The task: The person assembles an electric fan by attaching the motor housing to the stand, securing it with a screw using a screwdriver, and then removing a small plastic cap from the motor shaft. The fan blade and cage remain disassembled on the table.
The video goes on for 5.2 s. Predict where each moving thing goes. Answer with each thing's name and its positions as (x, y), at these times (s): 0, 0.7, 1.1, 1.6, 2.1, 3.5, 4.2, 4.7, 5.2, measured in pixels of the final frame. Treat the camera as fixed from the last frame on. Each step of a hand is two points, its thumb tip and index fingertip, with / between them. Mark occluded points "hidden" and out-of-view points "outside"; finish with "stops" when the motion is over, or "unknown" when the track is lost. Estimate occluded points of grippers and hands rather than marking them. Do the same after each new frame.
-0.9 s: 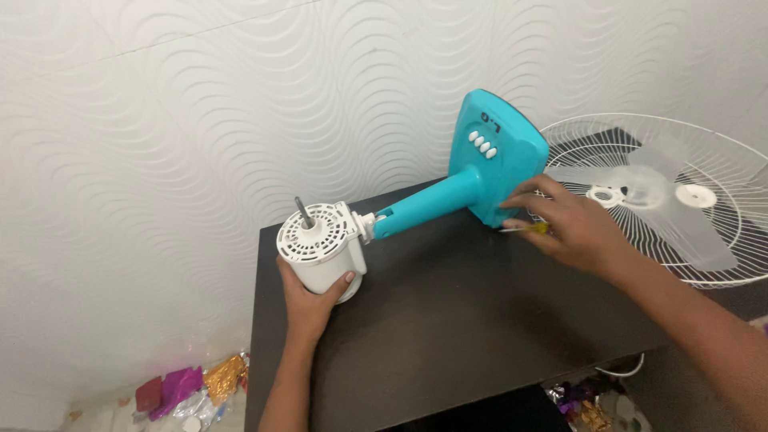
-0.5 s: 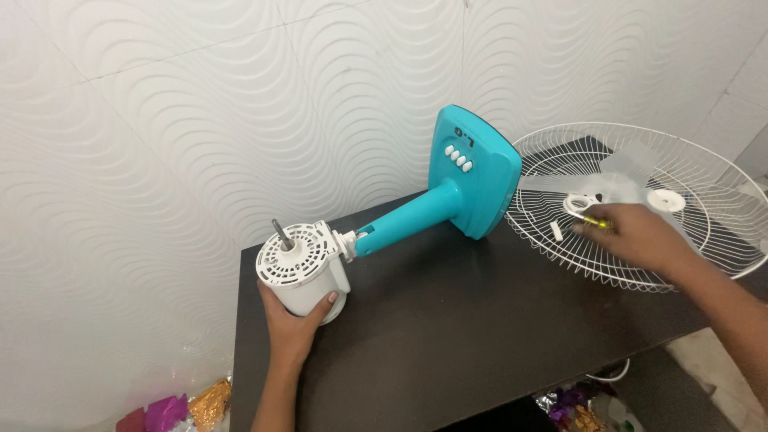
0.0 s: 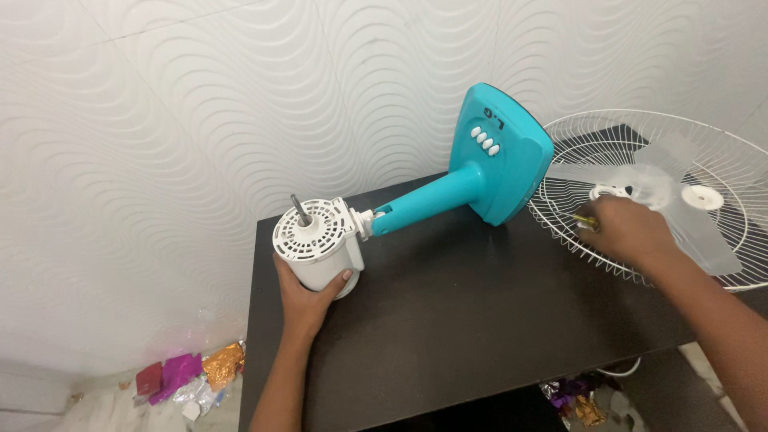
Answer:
yellow-handled screwdriver: (584, 221) (506, 228) (448, 233) (417, 195) (409, 209) (413, 213) (416, 217) (415, 213) (409, 213)
screw with white plastic knob: (546, 224) (480, 227) (424, 224) (410, 183) (407, 191) (413, 196) (413, 201) (417, 199) hidden
right hand: (582, 235)/(583, 217) (495, 233)/(485, 219) (429, 233)/(423, 216) (413, 188)/(412, 177) (401, 192)/(405, 182) (400, 196)/(408, 186) (399, 202)/(409, 191) (399, 198)/(413, 189) (414, 204)/(409, 196)

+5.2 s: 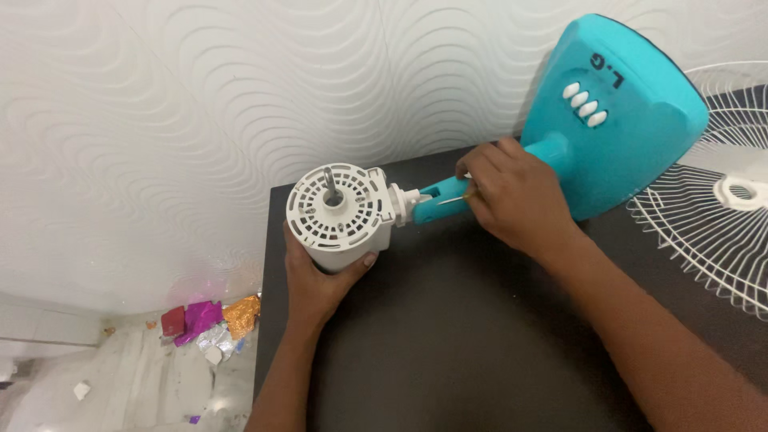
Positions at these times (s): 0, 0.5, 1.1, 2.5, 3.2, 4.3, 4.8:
white fan motor housing: (340, 215) (343, 218) (343, 223) (375, 251) (364, 237) stops
turquoise fan stand: (569, 146) (576, 150) (582, 154) stops
yellow-handled screwdriver: (464, 198) (458, 206) (458, 198) (607, 307) outside hidden (603, 274)
white plastic ring nut: (740, 192) (740, 192) (740, 192) (740, 192) (740, 192) (522, 268) (501, 256)
left hand: (375, 255)/(317, 206) (378, 255)/(317, 206) (379, 255)/(317, 210) (352, 186)/(338, 160) (338, 189)/(337, 181) (342, 189)/(337, 190) (345, 187)/(340, 186)
right hand: (472, 186)/(467, 175) (469, 217)/(456, 175) (461, 215)/(457, 170) (592, 322)/(603, 297) outside (541, 286)/(531, 270) (588, 299)/(595, 257)

